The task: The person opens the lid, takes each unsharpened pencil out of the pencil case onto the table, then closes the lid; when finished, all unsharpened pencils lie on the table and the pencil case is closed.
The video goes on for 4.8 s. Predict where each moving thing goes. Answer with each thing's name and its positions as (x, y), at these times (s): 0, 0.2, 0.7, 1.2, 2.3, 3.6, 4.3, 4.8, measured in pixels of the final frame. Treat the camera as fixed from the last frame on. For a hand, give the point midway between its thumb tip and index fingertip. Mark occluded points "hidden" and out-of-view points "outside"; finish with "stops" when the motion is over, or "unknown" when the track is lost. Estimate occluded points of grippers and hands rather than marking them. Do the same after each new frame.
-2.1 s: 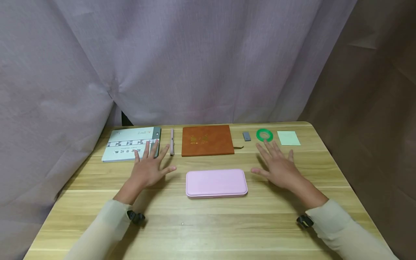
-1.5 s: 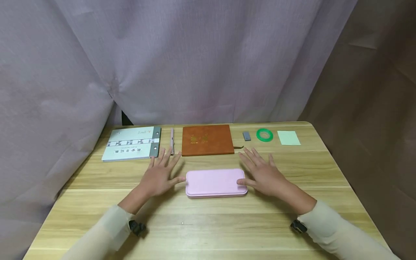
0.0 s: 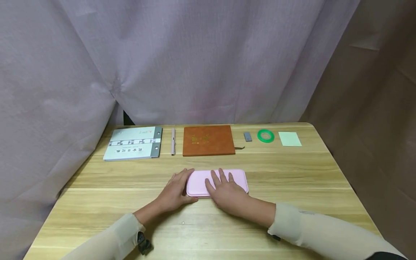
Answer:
left hand: (203, 183) (203, 183) (203, 184) (203, 184) (201, 183) (203, 188) (203, 191) (203, 192)
right hand: (218, 186) (211, 187) (209, 188) (210, 186) (245, 165) (250, 158) (241, 186) (240, 188)

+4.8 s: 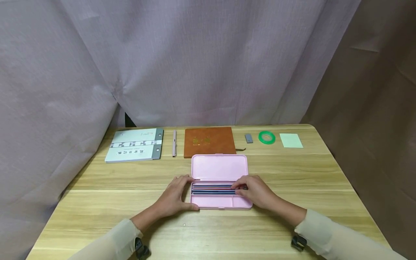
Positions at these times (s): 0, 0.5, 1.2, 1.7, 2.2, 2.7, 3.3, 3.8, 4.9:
dark blue pencil: hidden hidden (223, 183) (261, 169) (282, 162) stops
right hand: (241, 190) (241, 189) (252, 180) (282, 168) (299, 161) (300, 159) (299, 159) (298, 157) (241, 184)

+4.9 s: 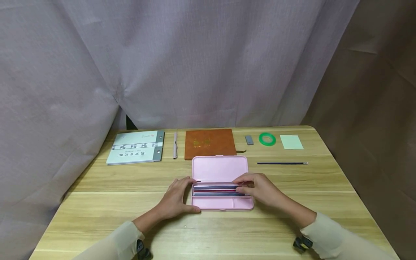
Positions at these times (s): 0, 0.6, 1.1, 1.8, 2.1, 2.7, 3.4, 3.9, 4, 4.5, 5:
dark blue pencil: hidden hidden hidden hidden hidden (234, 180) (276, 169) (285, 168) stops
right hand: (241, 186) (234, 192) (234, 194) (234, 194) (233, 192) (249, 181) (287, 169) (294, 167) (294, 167) (294, 166) (286, 167)

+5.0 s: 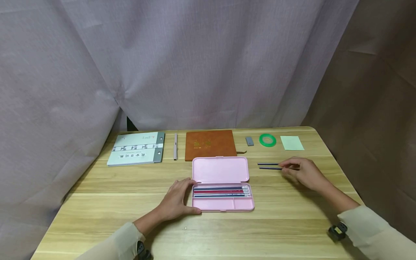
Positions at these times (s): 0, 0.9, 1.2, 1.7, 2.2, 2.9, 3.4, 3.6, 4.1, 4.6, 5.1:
red pencil: hidden hidden hidden hidden hidden hidden hidden hidden (220, 192) (236, 183) (274, 177)
right hand: (287, 167) (242, 187) (237, 189) (236, 193) (236, 194) (237, 194) (237, 196) (237, 196) (236, 193) (252, 183) (288, 177)

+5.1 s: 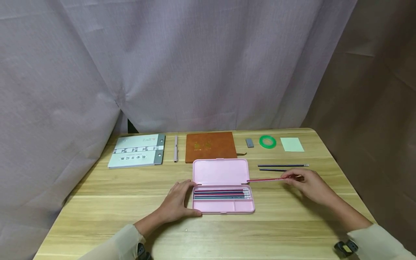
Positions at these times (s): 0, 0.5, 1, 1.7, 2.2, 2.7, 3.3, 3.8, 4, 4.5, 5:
red pencil: (274, 178) (287, 176) stops
right hand: (288, 178) (301, 173) (298, 173) (296, 170) (275, 174) (246, 186) (239, 194) stops

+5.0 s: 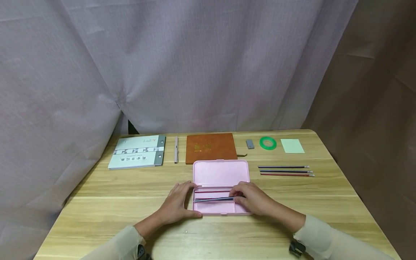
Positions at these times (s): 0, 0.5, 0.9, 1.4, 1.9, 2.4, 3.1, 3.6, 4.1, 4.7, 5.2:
dark blue pencil: (222, 199) (233, 189) (259, 183) (283, 178) (287, 176) (289, 181) (293, 191) stops
dark teal pencil: hidden (223, 199) (223, 199) (223, 199) (223, 199) (223, 199) (223, 199) (223, 199) (223, 199) (223, 198) (236, 186)
right hand: (239, 196) (252, 187) (278, 182) (298, 176) (301, 175) (298, 173) (258, 183) (239, 195) (238, 197) (239, 195) (254, 185)

